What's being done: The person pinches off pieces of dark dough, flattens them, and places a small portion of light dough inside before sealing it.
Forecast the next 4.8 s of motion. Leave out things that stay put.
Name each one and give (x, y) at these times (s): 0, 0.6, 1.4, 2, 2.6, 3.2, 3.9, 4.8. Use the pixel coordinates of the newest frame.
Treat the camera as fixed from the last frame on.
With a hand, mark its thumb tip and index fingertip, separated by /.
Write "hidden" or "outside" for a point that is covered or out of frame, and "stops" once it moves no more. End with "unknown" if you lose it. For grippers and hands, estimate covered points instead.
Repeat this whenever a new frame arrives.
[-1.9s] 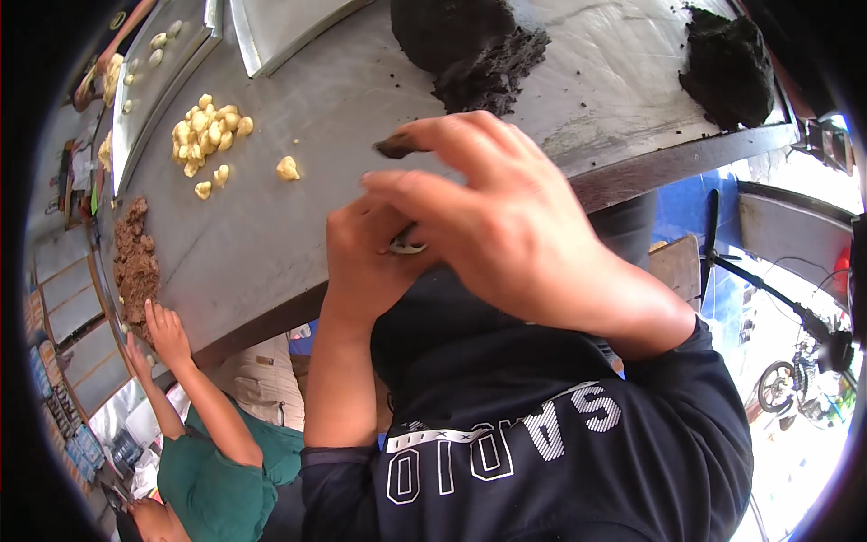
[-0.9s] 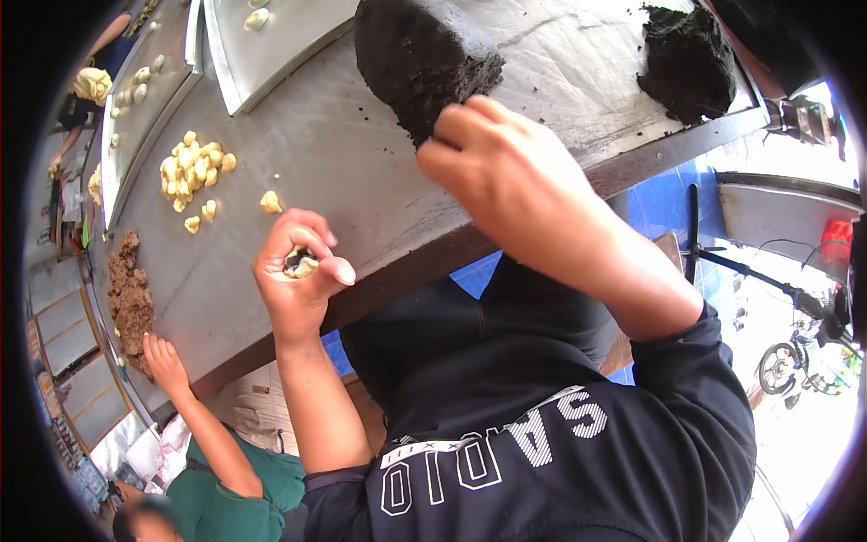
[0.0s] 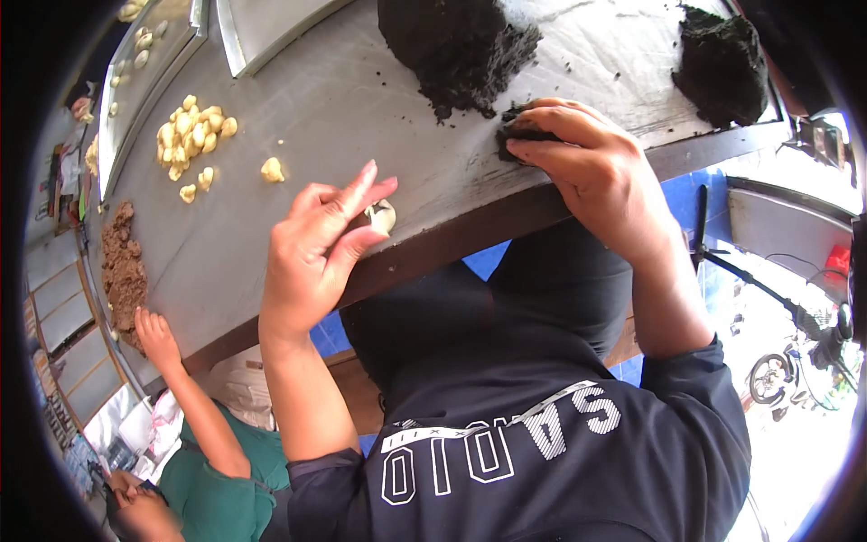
pale dough piece: (272, 169) (272, 169) (272, 169) (272, 169) (321, 206) (324, 207) (327, 207) (358, 207)
small portion of dark dough: (522, 138) (454, 155) (496, 134) (491, 106) (472, 144) (492, 124) (506, 144) (378, 208)
left hand: (380, 225)/(378, 163) (378, 227)/(358, 177) (365, 164)/(350, 172) (244, 160)/(228, 139) (335, 210)/(326, 192) (334, 185)/(331, 169) (275, 130)/(281, 138) (390, 210)/(380, 180)
right hand: (546, 160)/(519, 142) (483, 174)/(451, 152) (528, 159)/(498, 134) (512, 150)/(498, 125) (488, 163)/(471, 134) (497, 166)/(481, 138) (494, 154)/(495, 130) (413, 214)/(397, 187)

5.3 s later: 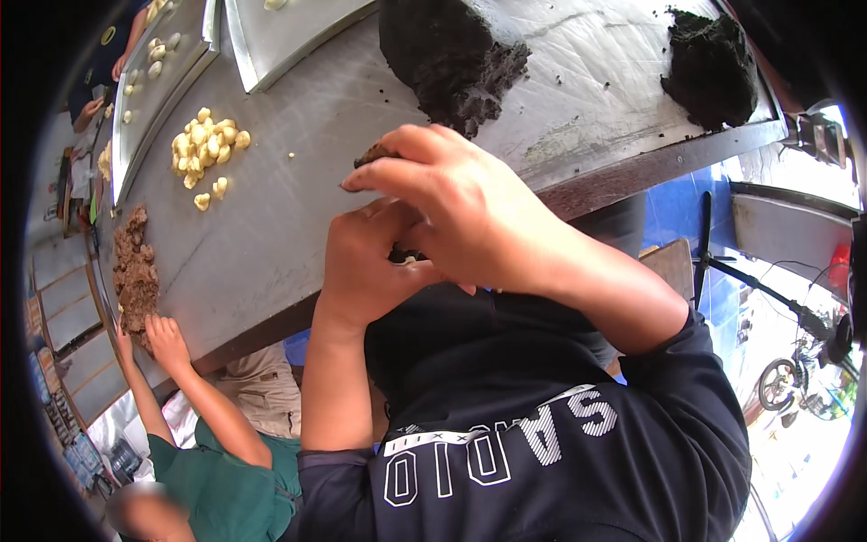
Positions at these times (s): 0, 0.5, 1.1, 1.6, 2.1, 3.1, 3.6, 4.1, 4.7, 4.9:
pale dough piece: (406, 255) (395, 218) (404, 252) (394, 227) (367, 230) (373, 221) (376, 217) (380, 223) stops
small portion of dark dough: (402, 252) (400, 220) (404, 249) (405, 222) hidden hidden hidden hidden hidden hidden
small portion of dark dough: hidden hidden hidden hidden hidden (566, 97) (558, 70) (573, 96) (592, 134) (541, 167)
left hand: (466, 272)/(424, 223) (375, 203)/(402, 206) (446, 253)/(419, 227) (428, 214)/(403, 207) (436, 245)/(396, 231) (385, 197)/(370, 151) (384, 227)/(370, 173) (381, 217)/(367, 172) (367, 217)/(355, 187) (379, 210)/(350, 168)
right hand: (406, 227)/(361, 182) (505, 165)/(474, 114) (412, 229)/(387, 170) (421, 234)/(445, 215) (474, 167)/(474, 158) (590, 115)/(571, 105) (575, 82)/(558, 62) (472, 166)/(472, 158) (602, 157)/(576, 130) (556, 190)/(519, 172)

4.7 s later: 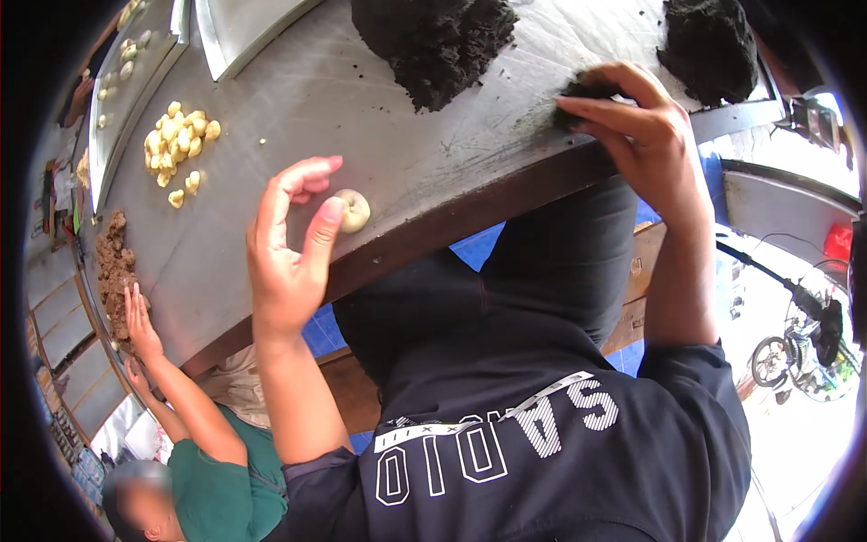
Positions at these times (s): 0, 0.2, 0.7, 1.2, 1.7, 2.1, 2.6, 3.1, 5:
pile of pale dough pieces: (177, 140) (177, 140) (177, 140) (177, 140) (177, 140) (185, 138) (227, 159) (225, 168) (219, 169)
small portion of dark dough: (583, 103) (528, 139) (461, 132) (451, 126) (462, 128) (471, 130) hidden hidden (485, 114)
left hand: (341, 201)/(327, 170) (355, 194)/(323, 151) (342, 154)/(333, 163) (334, 160)/(321, 166) (110, 173)/(122, 171) (176, 124)/(166, 102) (275, 146)/(259, 117) (206, 118)/(197, 122) (419, 116)/(387, 122)
right hand: (594, 128)/(565, 99) (545, 163)/(504, 144) (478, 148)/(449, 127) (478, 159)/(448, 136) (463, 141)/(464, 135) (484, 160)/(459, 139) (440, 141)/(438, 129) (376, 146)/(376, 139) (487, 138)/(498, 123)

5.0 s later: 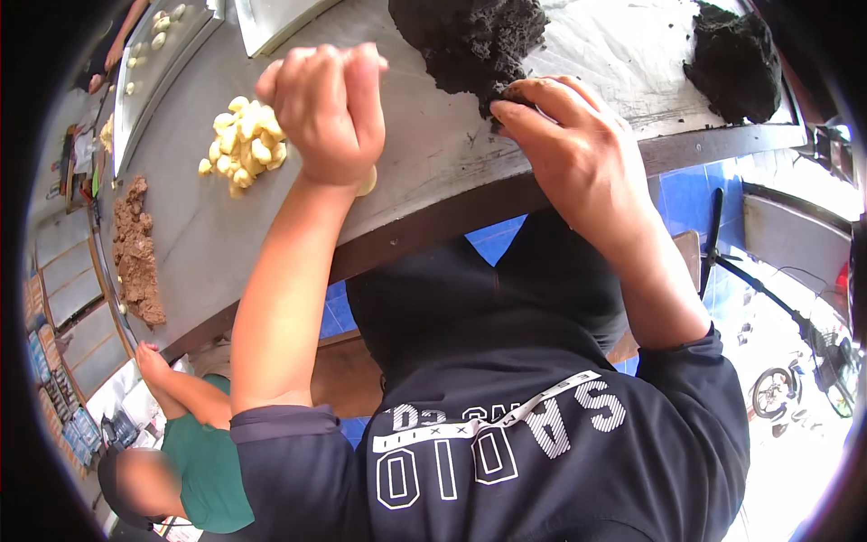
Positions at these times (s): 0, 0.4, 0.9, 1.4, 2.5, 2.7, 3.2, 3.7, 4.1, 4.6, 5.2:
pale dough piece: (363, 182) (352, 178) (391, 143) (394, 171) (389, 178) (399, 179) (412, 213) (407, 196) (403, 182) (398, 166) (399, 193)
small portion of dark dough: (509, 108) (530, 123) (414, 150) (401, 178) (392, 176) (402, 174) (410, 210) hidden hidden hidden hidden
left hand: (446, 106)/(414, 109) (324, 171)/(313, 169) (352, 131)/(346, 106) (435, 173)/(406, 147) (396, 158)/(410, 161) (450, 191)/(424, 162) (468, 227)/(423, 197) (360, 172)/(375, 201) (345, 157)/(384, 193) (396, 158)/(385, 106) (396, 186)/(385, 138)
right hand: (510, 132)/(522, 118) (532, 139)/(526, 106) (439, 176)/(416, 134) (430, 223)/(419, 203) (506, 125)/(489, 103) (486, 138)/(468, 113) (428, 178)/(429, 123) (514, 89)/(495, 64) (534, 52)/(512, 42) (509, 114)/(474, 81) (513, 117)/(492, 99)

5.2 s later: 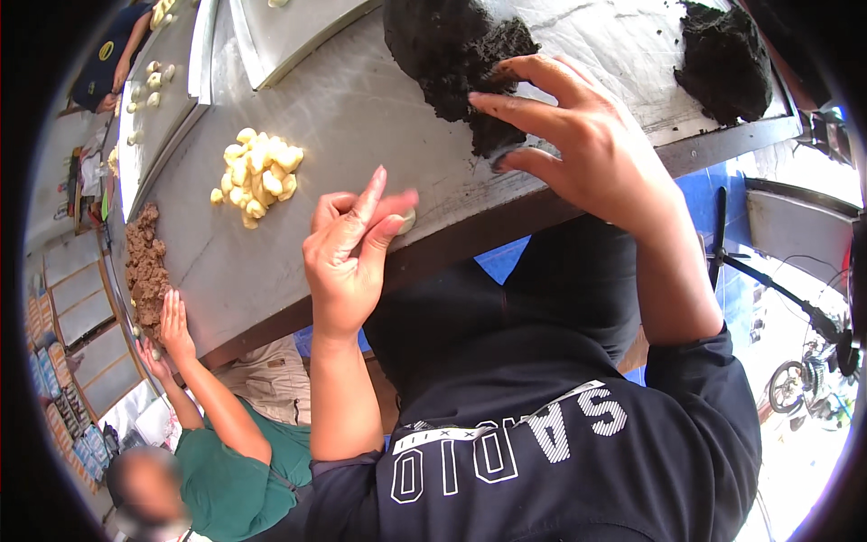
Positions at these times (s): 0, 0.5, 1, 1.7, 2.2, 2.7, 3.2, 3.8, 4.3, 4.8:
pale dough piece: hidden hidden hidden (310, 191) (315, 192) (351, 217) (357, 216) (363, 214) stops
small portion of dark dough: (496, 135) (494, 116) (493, 140) (500, 122) (502, 120) (514, 142) (497, 135) hidden hidden (491, 156)
left hand: (400, 214)/(387, 169) (389, 212)/(380, 208) (385, 184)/(365, 190) (306, 207)/(298, 191) (322, 203)/(313, 188) (353, 221)/(341, 205) (359, 208)/(345, 186) (431, 78)/(394, 100) (332, 74)/(350, 88) (345, 209)/(339, 200)
right hand: (507, 143)/(486, 127) (519, 160)/(499, 135) (521, 171)/(500, 160) (518, 153)/(499, 120) (517, 149)/(491, 124) (522, 162)/(522, 132) (494, 159)/(493, 131) (500, 158)/(490, 137) (494, 151)/(486, 139) (512, 176)/(489, 139)

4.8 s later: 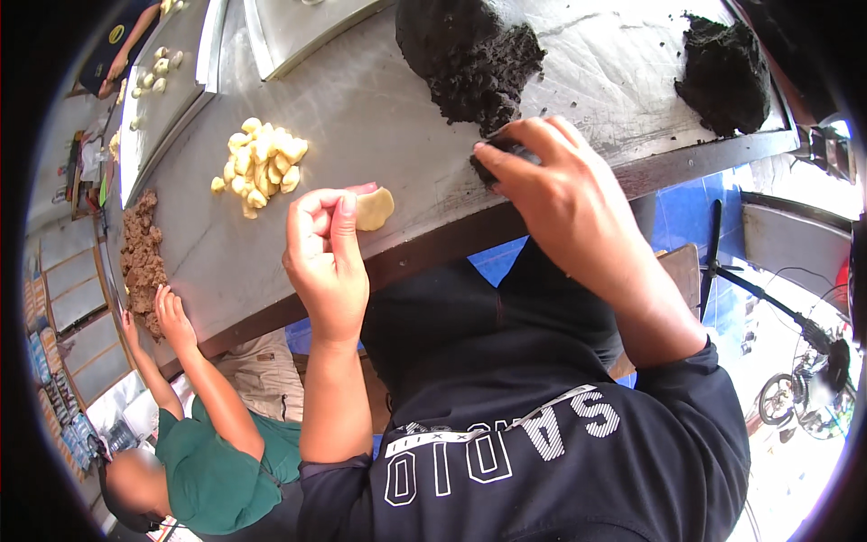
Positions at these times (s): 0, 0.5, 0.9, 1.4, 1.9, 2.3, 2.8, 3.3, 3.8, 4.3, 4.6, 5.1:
pale dough piece: (371, 209) (390, 204) (424, 242) (394, 210) (422, 227) (342, 222) (363, 206) (380, 192) (394, 210) (383, 210) (387, 209) (371, 204)
small portion of dark dough: (496, 159) (406, 206) (422, 239) (396, 208) (424, 222) hidden hidden hidden hidden hidden hidden hidden
small portion of dark dough: hidden hidden hidden hidden hidden hidden hidden (502, 138) (487, 133) (495, 133) (486, 104) (485, 146)
left hand: (351, 202)/(344, 193) (428, 207)/(412, 185) (481, 279)/(442, 217) (454, 237)/(414, 205) (467, 229)/(435, 207) (412, 238)/(377, 229) (271, 182)/(332, 223) (384, 200)/(386, 142) (395, 217)/(381, 162) (392, 231)/(373, 192) (385, 198)/(371, 197) (372, 212)/(339, 185)
right hand: (515, 178)/(495, 142) (437, 224)/(418, 193) (432, 219)/(405, 173) (501, 153)/(501, 133) (461, 183)/(444, 144) (515, 130)/(510, 124) (461, 156)/(468, 152) (519, 157)/(519, 148) (505, 162)/(488, 148) (515, 150)/(505, 132) (495, 140)/(485, 125) (507, 163)/(482, 144)

